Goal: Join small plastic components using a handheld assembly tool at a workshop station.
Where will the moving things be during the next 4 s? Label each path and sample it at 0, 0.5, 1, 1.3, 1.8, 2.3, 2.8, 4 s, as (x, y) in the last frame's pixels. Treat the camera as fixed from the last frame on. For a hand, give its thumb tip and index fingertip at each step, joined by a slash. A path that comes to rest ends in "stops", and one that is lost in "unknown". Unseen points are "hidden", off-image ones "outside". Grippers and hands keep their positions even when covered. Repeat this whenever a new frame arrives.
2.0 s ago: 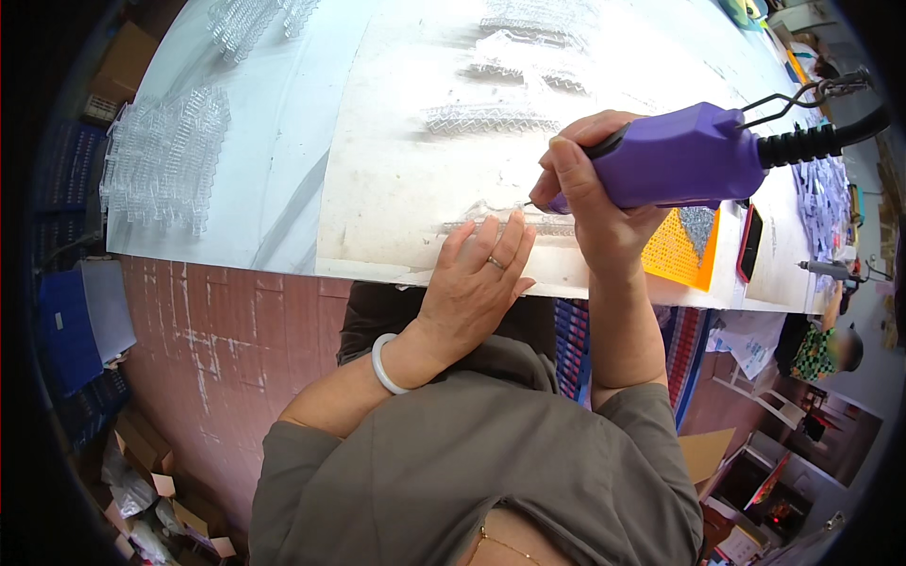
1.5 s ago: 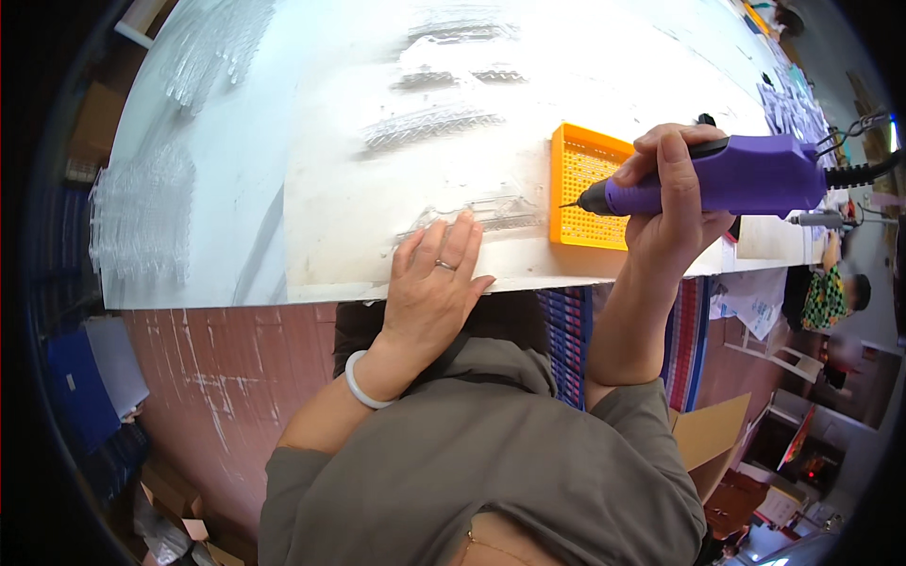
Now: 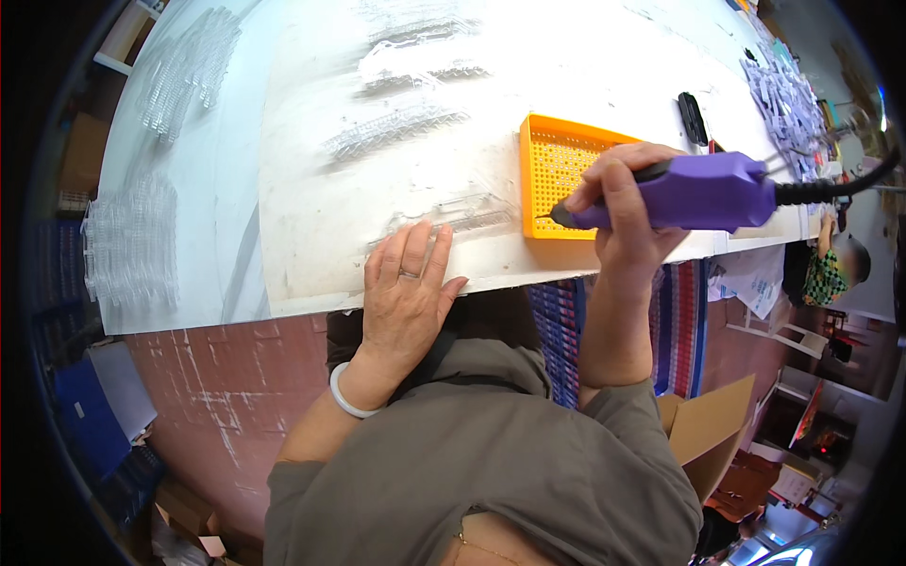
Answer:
purple electric screwdriver: (679, 194) (588, 146) (470, 109) (461, 110) (453, 129) (429, 130) (696, 176) (656, 237)
clear plastic component: (446, 221) (438, 226) (435, 226) (436, 225) (434, 225) (433, 228) (451, 222) (448, 58)
left hand: (455, 283)/(446, 231) (459, 286)/(446, 234) (464, 286)/(447, 231) (467, 288)/(448, 233) (468, 287)/(446, 232) (470, 290)/(445, 233) (448, 263)/(442, 218) (412, 87)/(415, 39)
right hand: (602, 168)/(617, 163) (480, 132)/(499, 115) (377, 128)/(385, 119) (367, 130)/(376, 122) (352, 161)/(358, 140) (335, 184)/(334, 160) (621, 153)/(654, 120) (585, 231)/(600, 223)

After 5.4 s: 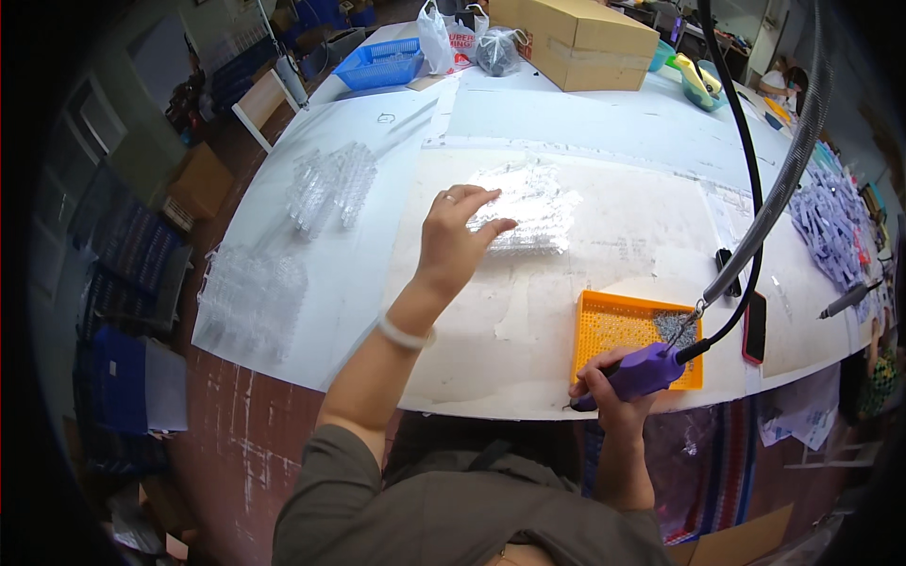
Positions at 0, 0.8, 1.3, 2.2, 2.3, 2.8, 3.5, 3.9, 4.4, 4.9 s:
purple electric screwdriver: (637, 374) (636, 376) (632, 381) (661, 394) (661, 397) (667, 394) (680, 349) (672, 349) (663, 352) (671, 339)
clear plastic component: hidden hidden hidden (511, 378) (509, 380) (485, 339) (477, 302) (498, 311) (495, 325) (493, 323)
clear plastic component: hidden hidden hidden (508, 385) (507, 387) (498, 350) stops
left hand: (511, 232)/(497, 200) (364, 439)/(357, 395) (297, 308)/(265, 274) (490, 404)/(498, 373) (490, 402)/(496, 372) (482, 358)/(480, 330) (474, 322)/(481, 286) (482, 335)/(489, 305) (508, 371)/(502, 333) (513, 375)/(504, 330)
right hand: (587, 372)/(598, 367) (600, 359)/(614, 347) (600, 362)/(614, 354) (620, 372)/(633, 368) (621, 375)/(635, 372) (622, 377)/(638, 371) (635, 333)/(646, 328) (624, 331)/(634, 328) (619, 332)/(628, 331) (636, 315)/(652, 308)

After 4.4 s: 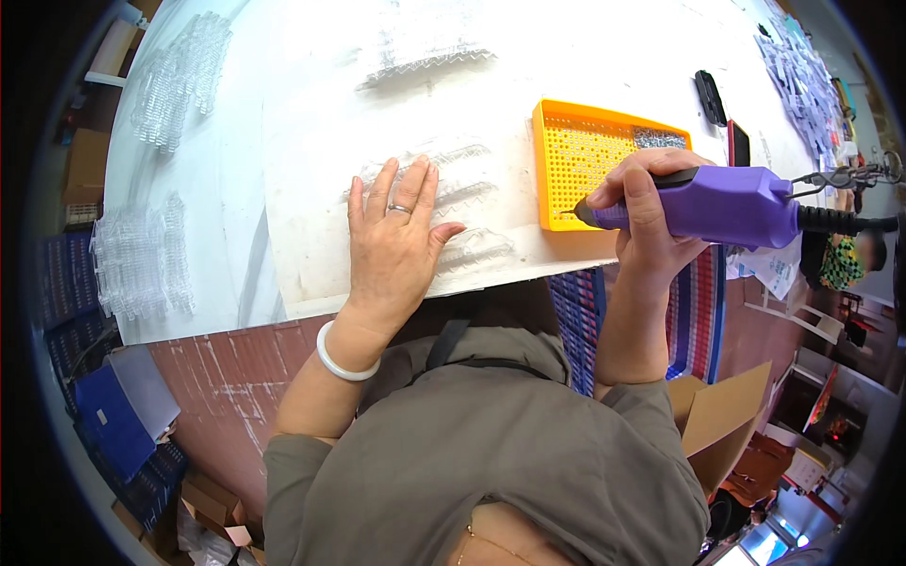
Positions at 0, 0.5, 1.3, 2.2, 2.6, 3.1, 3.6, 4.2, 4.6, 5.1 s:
purple electric screwdriver: (704, 205) (736, 196) (569, 42) (544, 30) (720, 166) (703, 184) (687, 185) (590, 46) (505, 27) (480, 34)
left hand: (454, 226)/(434, 175) (462, 230)/(435, 170) (477, 241)/(453, 177) (478, 241)/(455, 179) (469, 237)/(449, 182) unknown
right hand: (630, 165)/(645, 164) (672, 144)/(700, 138) (473, 34)/(483, 30) (456, 37)/(465, 21) (657, 129)/(663, 124) (624, 156)/(637, 147) (602, 165)/(615, 160) (477, 35)/(492, 24) (406, 39)/(415, 30) (383, 57)/(391, 49)

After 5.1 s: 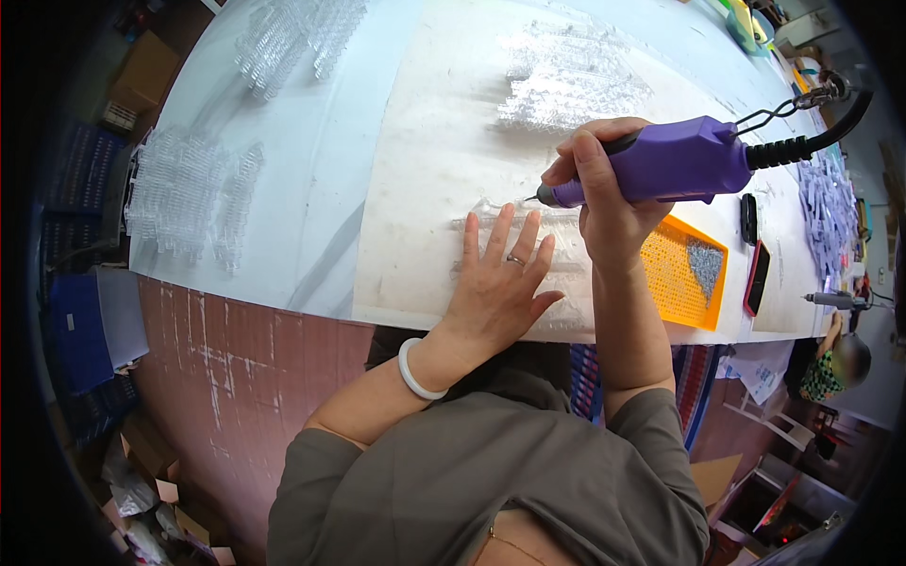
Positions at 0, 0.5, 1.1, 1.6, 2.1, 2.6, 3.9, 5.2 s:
purple electric screwdriver: (661, 163) (619, 131) (760, 305) (739, 308) (737, 306) (748, 311) (621, 139) (756, 319)
clear plastic component: (515, 215) (511, 216) (531, 199) (533, 196) (533, 201) (534, 200) (524, 204) (530, 183)
left hand: (554, 295)/(553, 240) (554, 299)/(547, 237) (545, 283)/(532, 216) (553, 288)/(526, 219) (551, 288)/(530, 220) (547, 288)/(533, 218) (558, 297)/(535, 219) (543, 319)/(550, 266)
right hand: (582, 139)/(589, 135) (536, 138)/(544, 126) (731, 270)/(738, 264) (693, 277)/(704, 271) (687, 275)/(698, 275) (708, 273)/(716, 277) (523, 131)/(533, 123) (731, 286)/(738, 283)

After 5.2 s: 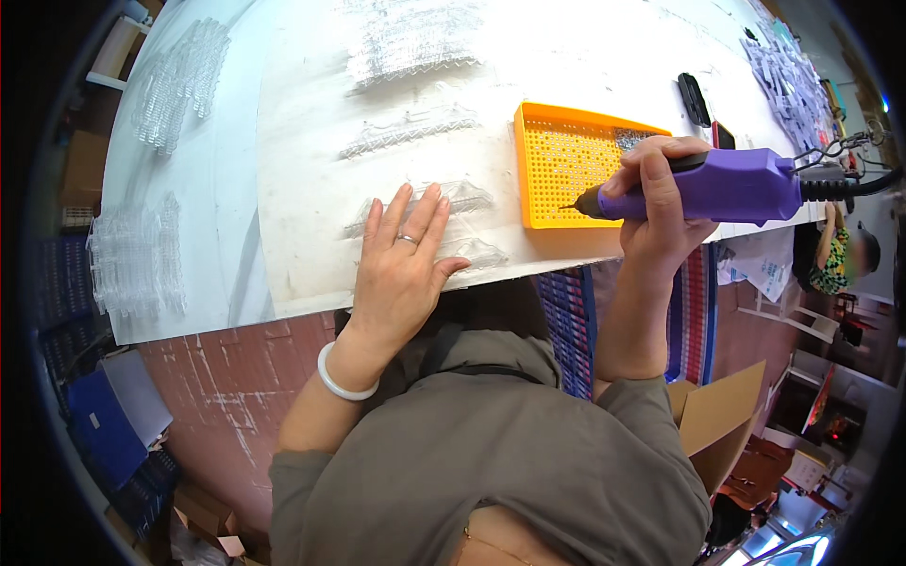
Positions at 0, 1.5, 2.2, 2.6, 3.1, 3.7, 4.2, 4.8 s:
purple electric screwdriver: (704, 188) (684, 185) (631, 133) (587, 105) (626, 129) (624, 160) (610, 127) (571, 120)
left hand: (461, 263)/(445, 205) (475, 270)/(449, 203) (482, 275)/(448, 206) (483, 276)/(448, 206) (448, 230)/(421, 182) (450, 228)/(442, 221) (472, 263)/(455, 217) (474, 270)/(457, 212)
right hand: (650, 154)/(659, 148) (614, 160)/(627, 156) (536, 112)/(551, 97) (494, 97)/(506, 85) (555, 100)/(587, 75) (539, 157)/(579, 108) (511, 108)/(538, 87) (473, 116)/(494, 92)

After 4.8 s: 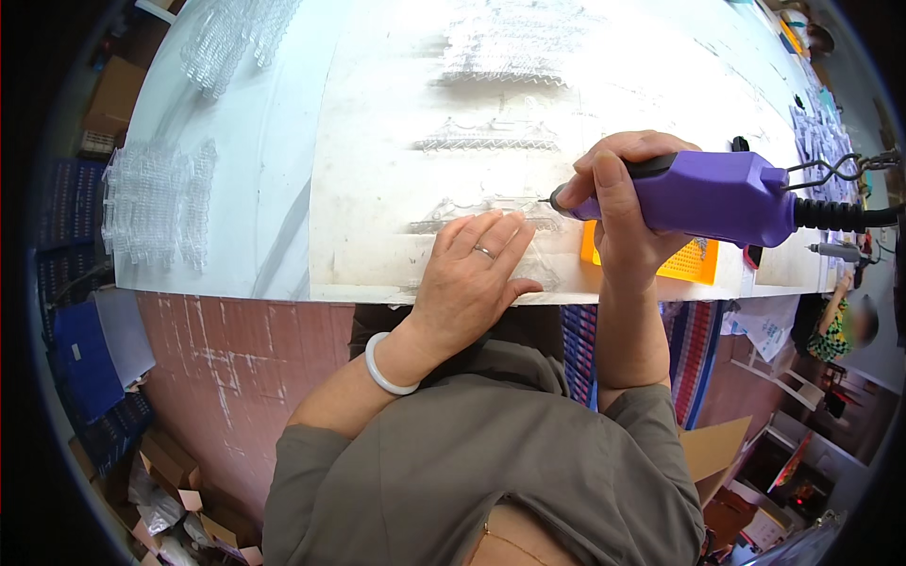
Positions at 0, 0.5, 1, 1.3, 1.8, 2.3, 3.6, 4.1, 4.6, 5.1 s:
purple electric screwdriver: (689, 194) (741, 218) (734, 246) (745, 252) (738, 266) (715, 261) (707, 201) (694, 163) (773, 229) (752, 274)
clear plastic component: (484, 216) (500, 212) (500, 212) (500, 212) (500, 212) (500, 212) (480, 214) (478, 216) (482, 220) (504, 213)
left hand: (527, 289)/(526, 230) (522, 246)/(527, 196) (499, 245)/(497, 242) (492, 263)/(494, 254) (501, 271)/(517, 248) (503, 276)/(526, 257) (520, 279)/(516, 219) (521, 283)/(517, 220) (520, 288)/(516, 223) (526, 290)/(516, 222)
right hand: (601, 157)/(630, 144) (679, 177)/(708, 163) (625, 225)/(674, 196) (647, 235)/(695, 204) (640, 249)/(686, 215) (602, 253)/(651, 222) (636, 153)/(654, 145) (605, 136)/(622, 128) (707, 174)/(727, 161) (706, 232)/(719, 228)

